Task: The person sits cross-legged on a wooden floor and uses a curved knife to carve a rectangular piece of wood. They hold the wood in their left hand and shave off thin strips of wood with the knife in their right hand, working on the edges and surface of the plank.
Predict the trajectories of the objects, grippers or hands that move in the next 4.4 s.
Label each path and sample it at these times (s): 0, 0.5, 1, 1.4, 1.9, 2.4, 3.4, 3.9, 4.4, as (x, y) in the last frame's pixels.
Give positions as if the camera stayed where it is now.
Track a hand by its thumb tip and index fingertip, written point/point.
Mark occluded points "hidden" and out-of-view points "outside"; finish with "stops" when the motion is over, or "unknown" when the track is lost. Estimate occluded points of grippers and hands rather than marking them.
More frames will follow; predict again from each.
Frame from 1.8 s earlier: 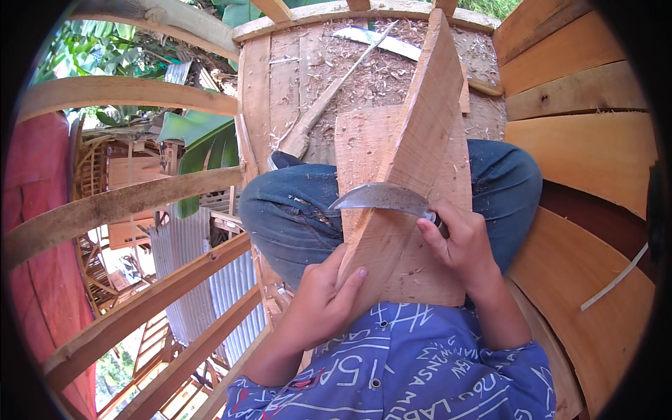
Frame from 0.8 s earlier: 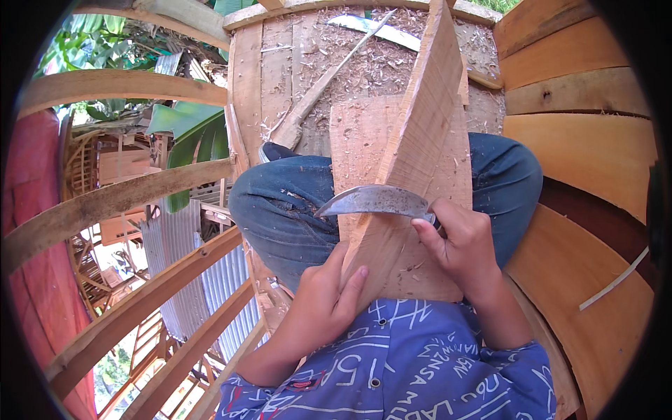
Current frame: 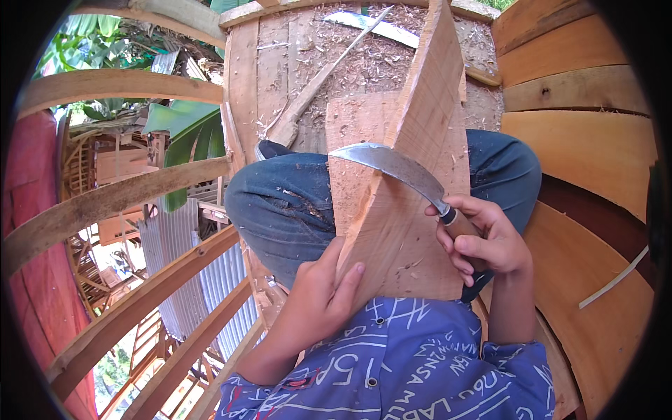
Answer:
curved knife with dark handle: (412, 173) (398, 170) (408, 167) (455, 124) (409, 164) (528, 103) (483, 114) (459, 117) (416, 148)
thick wooden plank with rough edge: (412, 147) (402, 148) (411, 146) (404, 159) (415, 146) (409, 159) (412, 155) (411, 156) (406, 168)
right hand: (452, 233)/(430, 203) (419, 222)/(422, 191) (435, 219)/(422, 197) (460, 193)/(463, 164) (440, 218)/(427, 197) (510, 169)/(511, 141) (484, 188)/(487, 164) (470, 174)/(481, 153) (450, 193)/(451, 177)

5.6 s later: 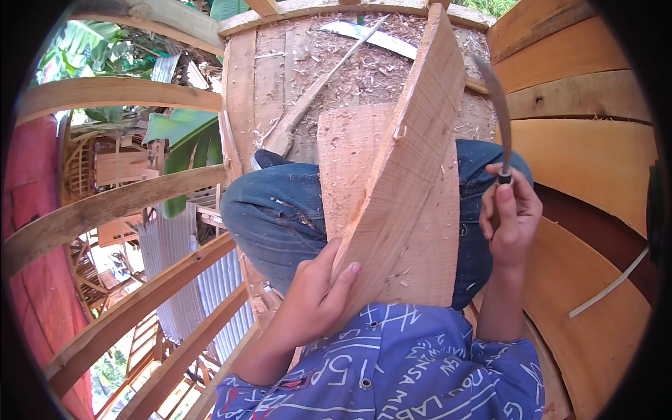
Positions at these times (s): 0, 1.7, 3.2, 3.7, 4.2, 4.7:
curved knife with dark handle: (502, 121) (416, 150) (443, 130) (424, 150) (419, 168) (426, 147)
thick wooden plank with rough edge: (405, 163) (404, 175) (410, 163) (408, 171) (417, 149) (410, 165)
left hand: (356, 267)/(353, 242) (358, 271)/(355, 249) (360, 272)/(355, 256) (359, 272)/(356, 252) (358, 270)/(355, 249) (361, 268)/(359, 247)
right hand: (486, 188)/(480, 168) (439, 206)/(431, 188) (477, 174)/(479, 160) (449, 201)/(445, 183) (463, 196)/(456, 183) (444, 188)/(457, 170)

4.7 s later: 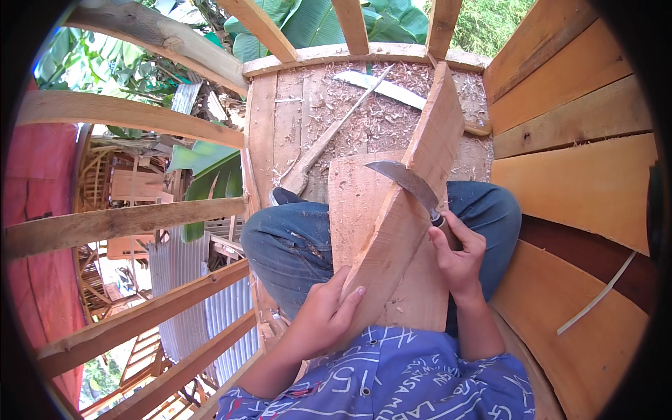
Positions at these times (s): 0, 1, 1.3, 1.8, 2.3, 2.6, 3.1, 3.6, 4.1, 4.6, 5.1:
curved knife with dark handle: (419, 189) (421, 181) (422, 184) (418, 183) (447, 174) (415, 185) (411, 198) (418, 191) (437, 176) (438, 171) (419, 186)
right hand: (435, 224)/(446, 208) (442, 219)/(433, 216) (438, 228)/(429, 226) (431, 231)/(423, 232) (454, 222)/(448, 225) (435, 222)/(439, 208) (432, 214)/(444, 218) (424, 216)/(452, 226) (434, 200)/(466, 213) (437, 191)/(466, 205) (436, 192)/(461, 209)

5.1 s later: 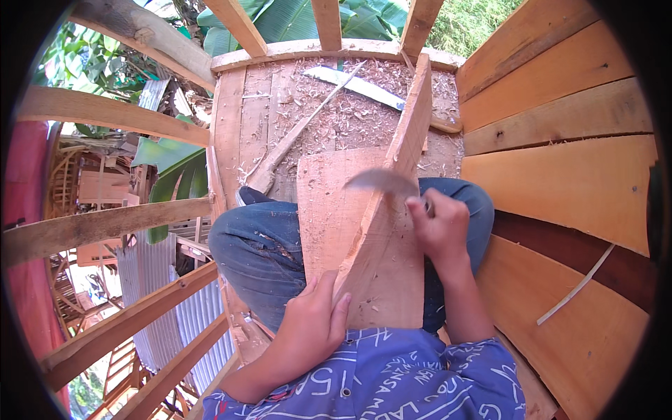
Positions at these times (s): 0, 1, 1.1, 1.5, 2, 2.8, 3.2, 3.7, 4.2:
curved knife with dark handle: (394, 183) (375, 202) (410, 157) (411, 156) (413, 160) (385, 191) (409, 153) (441, 139) (465, 135)
thick wooden plank with rough edge: (385, 202) (395, 188) (395, 197) (394, 197) (394, 198) (390, 176) (394, 193) stops
right hand: (411, 189)/(436, 206) (403, 190)/(424, 208) (406, 188)/(426, 207) (417, 178)/(430, 199) (432, 203)/(423, 194) (425, 202)/(415, 212) (430, 194)/(423, 205) (442, 194)/(437, 202) (447, 179)/(439, 197)

